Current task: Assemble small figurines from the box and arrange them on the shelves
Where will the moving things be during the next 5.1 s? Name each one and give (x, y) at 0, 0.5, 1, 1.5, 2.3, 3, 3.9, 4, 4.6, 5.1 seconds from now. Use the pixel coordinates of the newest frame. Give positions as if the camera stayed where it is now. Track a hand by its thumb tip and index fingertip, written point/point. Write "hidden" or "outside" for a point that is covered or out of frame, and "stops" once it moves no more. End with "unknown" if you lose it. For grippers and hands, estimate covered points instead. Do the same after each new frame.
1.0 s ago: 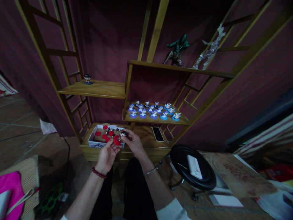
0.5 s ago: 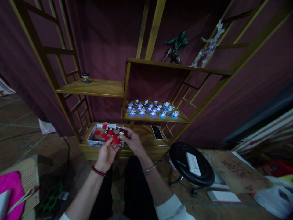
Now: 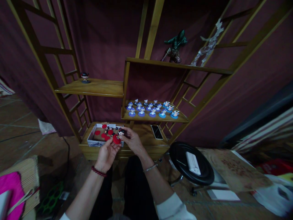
small black-haired figurine: (120, 133) (119, 134) (118, 133) (116, 133) (114, 135) (115, 135) (115, 134) (115, 134) (114, 135) (112, 137)
left hand: (113, 138)/(116, 137) (113, 138)/(116, 137) (112, 137)/(115, 136) (111, 137)/(114, 137) (110, 138)/(113, 138) (111, 139)/(114, 138) (111, 144)/(112, 141) (112, 144)/(113, 140) (112, 144)/(112, 142) (111, 144)/(113, 143)
right hand: (119, 137)/(120, 129) (119, 137)/(119, 129) (117, 137)/(116, 128) (116, 138)/(114, 129) (114, 139)/(110, 132) (115, 139)/(111, 132) (114, 139)/(111, 132) (114, 139)/(111, 131) (114, 140)/(110, 134) (113, 142)/(108, 137)

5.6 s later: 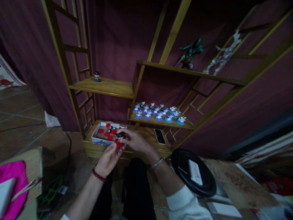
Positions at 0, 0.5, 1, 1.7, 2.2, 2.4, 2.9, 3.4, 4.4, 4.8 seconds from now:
left hand: (118, 144)/(119, 142) (119, 144)/(119, 140) (117, 144)/(119, 141) (116, 143)/(119, 142) (116, 144)/(118, 143) (117, 144)/(119, 143) (118, 144)/(120, 141) (119, 145)/(120, 140) (118, 144)/(117, 136) (117, 144)/(117, 138)

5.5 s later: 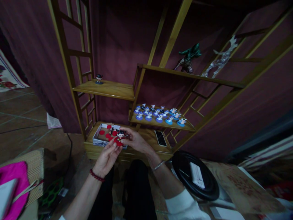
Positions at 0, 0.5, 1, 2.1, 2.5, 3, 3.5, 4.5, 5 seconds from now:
small black-haired figurine: (120, 135) (120, 135) (117, 132) (113, 125) (114, 121) (114, 116) (114, 110) (113, 90) (112, 84)
round red figurine base: (118, 142) (117, 141) (115, 138) (111, 131) (112, 127) (112, 122) (112, 115) (111, 97) (111, 90)
left hand: (117, 143)/(117, 136) (116, 142)/(116, 137) (114, 140)/(114, 134) (110, 132)/(110, 126) (111, 129)/(110, 123) (111, 124)/(112, 118) (111, 118)/(110, 112) (108, 100)/(108, 95) (104, 94)/(107, 88)
right hand: (121, 142)/(119, 129) (119, 139)/(117, 128) (116, 138)/(115, 126) (112, 136)/(112, 124) (112, 131)/(112, 123) (112, 126)/(112, 117) (111, 119)/(112, 111) (109, 101)/(111, 94) (109, 92)/(111, 87)

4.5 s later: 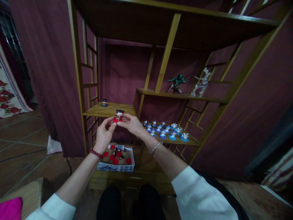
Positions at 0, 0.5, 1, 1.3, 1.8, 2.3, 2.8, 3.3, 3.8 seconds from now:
small black-haired figurine: (119, 114) (118, 108) (117, 107) (117, 106) (116, 106) (116, 104) (116, 103) (115, 102) hidden
round red figurine base: (118, 120) (117, 114) (116, 111) (116, 111) (116, 109) (116, 108) (115, 106) (115, 106) hidden
left hand: (116, 123)/(115, 118) (111, 118)/(113, 112) (112, 115)/(114, 109) (113, 113)/(114, 109) (116, 112)/(114, 111) (117, 113)/(115, 109) (116, 110)/(114, 108) stops
right hand: (117, 124)/(117, 117) (116, 116)/(117, 110) (115, 114)/(117, 108) (114, 113)/(116, 108) (114, 111)/(116, 107) (115, 109)/(117, 106) stops

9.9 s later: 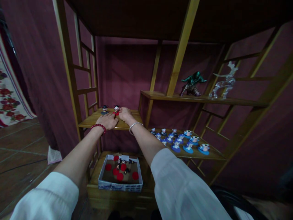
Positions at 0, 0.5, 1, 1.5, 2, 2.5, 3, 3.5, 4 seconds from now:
left hand: (117, 119)/(115, 117) (118, 118)/(115, 117) (117, 119)/(115, 117) (117, 118)/(114, 117) (113, 118)/(111, 120) (113, 121)/(112, 123) (114, 126)/(113, 123) (115, 137)/(114, 126) (116, 146)/(116, 131)
right hand: (116, 113)/(118, 111) (116, 113)/(118, 111) (117, 113)/(118, 112) (118, 113)/(119, 110) (123, 114)/(121, 111) (122, 118)/(119, 116) (119, 122)/(116, 121) (118, 132)/(111, 130) (119, 147)/(113, 145)

